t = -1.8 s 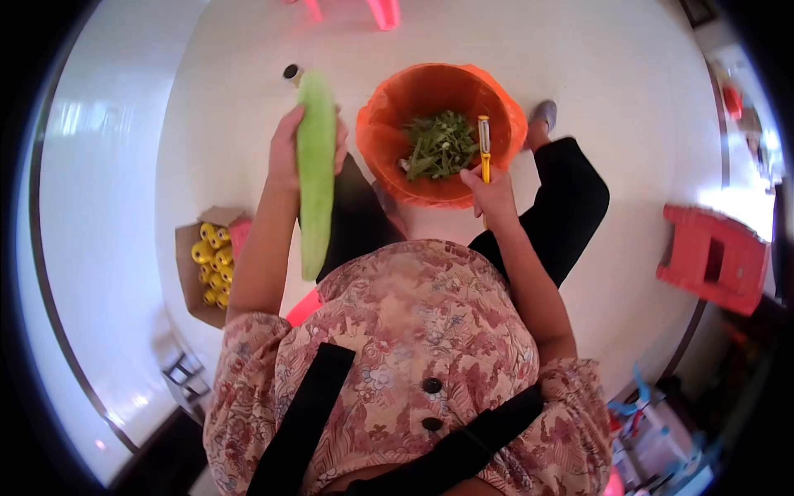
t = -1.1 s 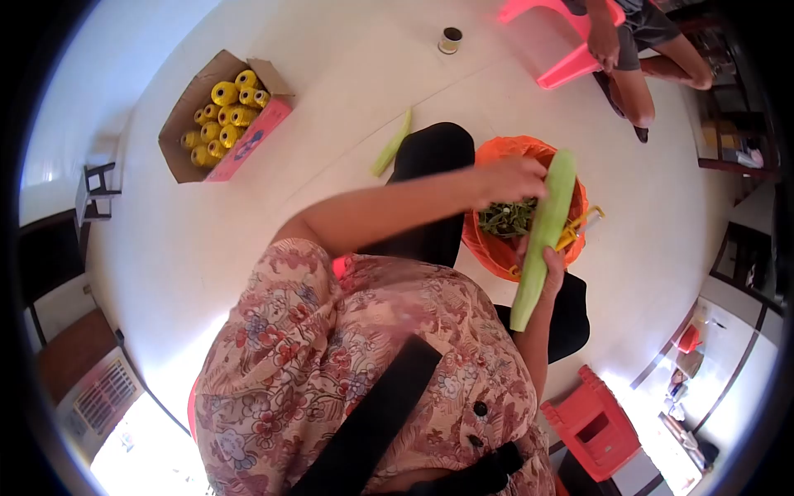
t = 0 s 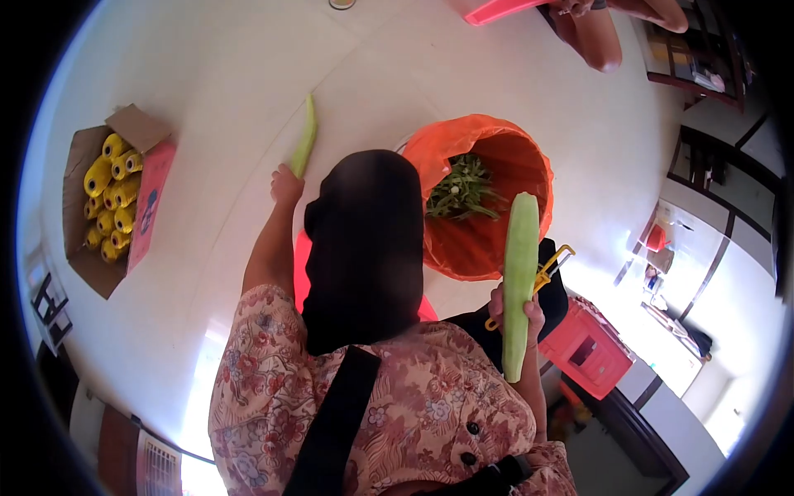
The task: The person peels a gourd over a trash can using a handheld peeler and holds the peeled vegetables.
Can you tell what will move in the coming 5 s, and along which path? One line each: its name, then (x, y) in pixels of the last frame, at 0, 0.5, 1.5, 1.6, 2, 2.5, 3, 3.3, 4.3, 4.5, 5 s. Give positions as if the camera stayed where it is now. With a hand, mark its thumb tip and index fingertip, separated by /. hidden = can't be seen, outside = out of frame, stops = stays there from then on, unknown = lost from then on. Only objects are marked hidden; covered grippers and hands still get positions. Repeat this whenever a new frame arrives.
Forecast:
large peeled green gourd: (519, 283) (514, 281) (504, 287) (502, 288) (502, 287) (503, 274) (507, 266) (515, 256) (470, 220) (470, 218) (478, 220)
slim peeled green gourd: (306, 139) (335, 128) (331, 151) (327, 155) (342, 115) (485, 180) (492, 217) (488, 213) (493, 218) (494, 216) (504, 216)
yellow handheld peeler: (538, 281) (534, 276) (523, 282) (521, 283) (520, 283) (524, 271) (528, 263) (533, 256) (507, 203) (508, 206) (524, 209)
left hand: (301, 181)/(283, 170) (305, 161)/(303, 165) (328, 157)/(328, 149) (328, 163)/(325, 156) (350, 110)/(349, 119) (499, 159)/(513, 149) (509, 190)/(523, 196) (501, 203)/(504, 192) (492, 203)/(506, 195) (488, 204)/(501, 195) (496, 219)/(508, 198)
right hand: (531, 303)/(505, 278) (526, 296)/(500, 275) (515, 300)/(493, 287) (513, 300)/(491, 287) (513, 297)/(491, 285) (512, 280)/(495, 269) (513, 271)/(504, 254) (512, 261)/(519, 240) (490, 213)/(493, 207) (499, 219)/(507, 214) (506, 219)/(509, 219)

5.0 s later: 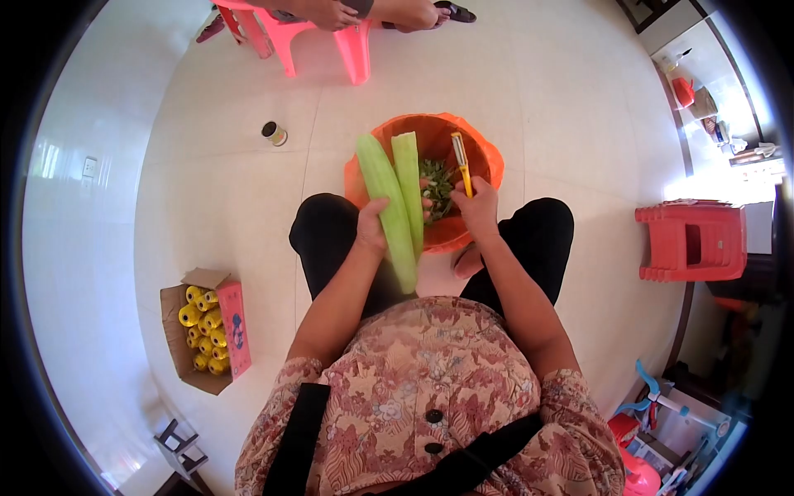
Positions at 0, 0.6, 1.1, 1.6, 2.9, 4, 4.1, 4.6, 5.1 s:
large peeled green gourd: (390, 211) (390, 210) (395, 213) (399, 211) (413, 214) (385, 209) (385, 209) (390, 206) (391, 204)
slim peeled green gourd: (411, 191) (419, 191) (427, 200) (423, 193) (437, 195) (404, 188) (404, 188) (414, 189) (420, 189)
yellow handheld peeler: (464, 171) (484, 169) (486, 176) (477, 160) (436, 138) (469, 225) (455, 227) (458, 223) (462, 228)
left hand: (386, 198)/(416, 175) (396, 222)/(416, 171) (396, 241)/(430, 178) (403, 216)/(428, 178) (421, 218)/(440, 191) (377, 187)/(395, 158) (377, 187)/(396, 157) (386, 189)/(408, 159) (390, 187)/(409, 166)
right hand: (455, 193)/(462, 191) (462, 180)/(467, 187) (461, 192)/(465, 192) (455, 179)/(461, 172) (460, 150)/(465, 145) (447, 240)/(452, 237) (435, 240)/(438, 229) (441, 233)/(435, 228) (452, 229)/(438, 225)

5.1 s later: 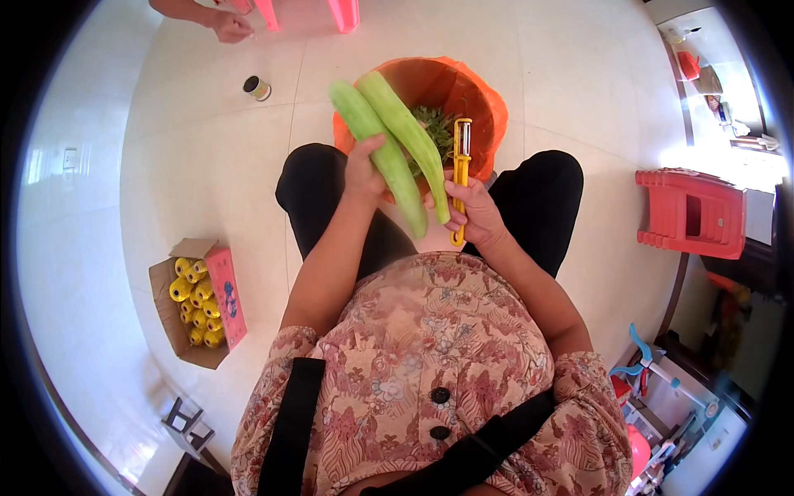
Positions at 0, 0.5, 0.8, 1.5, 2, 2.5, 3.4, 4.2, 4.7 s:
large peeled green gourd: (382, 155) (382, 156) (375, 155) (381, 163) (389, 168) stops
slim peeled green gourd: (413, 138) (411, 143) (400, 146) (400, 155) (409, 167) stops
yellow handheld peeler: (460, 180) (454, 188) (450, 189) (448, 182) (440, 181) stops
left hand: (381, 136)/(401, 113) (375, 142)/(405, 109) (364, 137)/(397, 111) (375, 138)/(398, 126) (389, 144)/(404, 141) (394, 145)/(410, 145) (397, 146)/(412, 148) stops
right hand: (449, 182)/(434, 177) (446, 189)/(428, 188) (439, 191)/(428, 191) (439, 198)/(442, 193) (432, 198)/(438, 200) stops

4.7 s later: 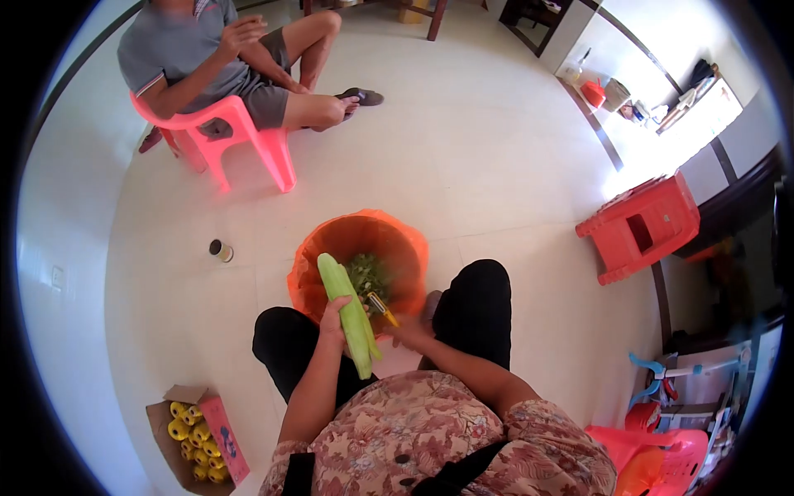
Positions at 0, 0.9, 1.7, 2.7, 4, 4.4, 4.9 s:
yellow handheld peeler: (388, 315) (391, 318) (397, 308) (397, 307) (411, 277) (403, 291) (374, 270)
right hand: (384, 328)/(386, 328) (382, 327)/(386, 328) (393, 321)/(404, 324) (394, 320)/(400, 321) (401, 281)/(402, 286) (397, 303)/(398, 306) (365, 276)/(375, 277)

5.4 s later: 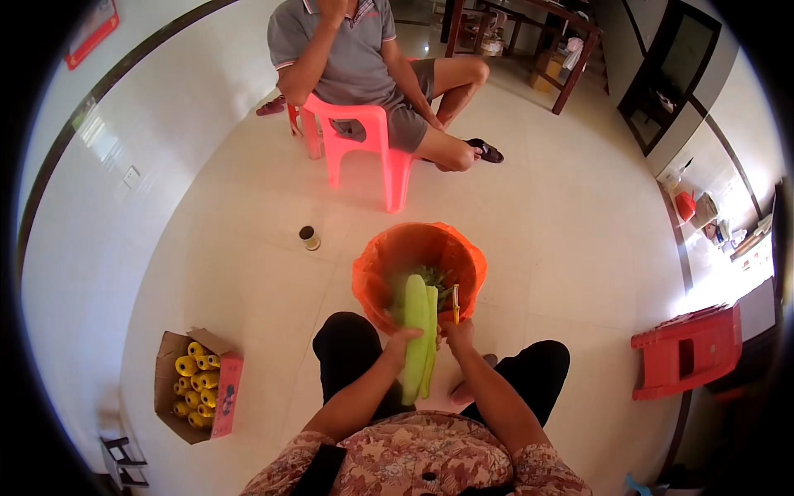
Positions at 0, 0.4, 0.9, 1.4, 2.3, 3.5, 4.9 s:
yellow handheld peeler: (457, 311) (454, 321) (450, 334) (446, 321) (493, 321) (440, 397) (498, 350)
left hand: (418, 331)/(434, 331) (418, 330)/(435, 328) (418, 331)/(436, 329) (418, 333)/(436, 330) (414, 329)/(430, 324) (414, 328)/(432, 320) (410, 324)/(430, 315)
right hand: (444, 322)/(449, 325) (444, 333)/(446, 338) (441, 340)/(441, 345) (442, 329)/(438, 329) (478, 319)/(466, 320) outside (481, 348)/(477, 347)

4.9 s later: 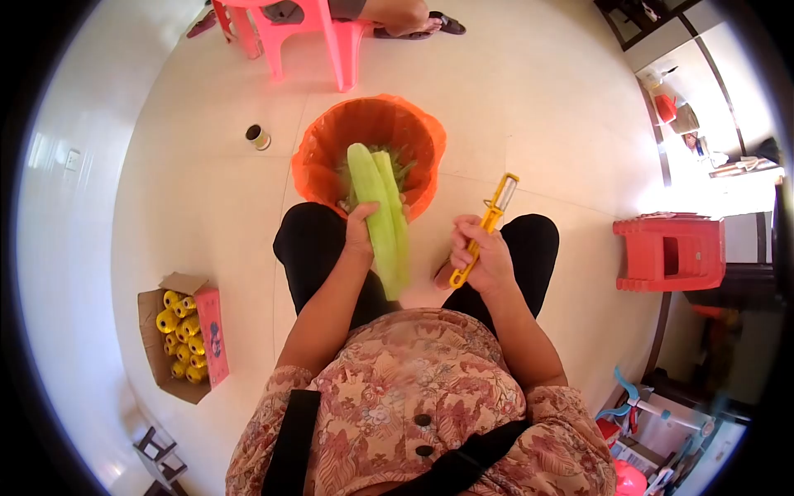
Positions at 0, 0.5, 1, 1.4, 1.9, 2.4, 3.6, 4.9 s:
yellow handheld peeler: (486, 227) (452, 251) (447, 246) (447, 247) (450, 242) (448, 242) (457, 247) (474, 147)
right hand: (465, 225)/(460, 224) (443, 255)/(443, 252) (438, 257)/(439, 244) (440, 257)/(441, 247) (442, 254)/(444, 239) (443, 252)/(441, 241) (448, 263)/(449, 259) (461, 157)/(461, 154)

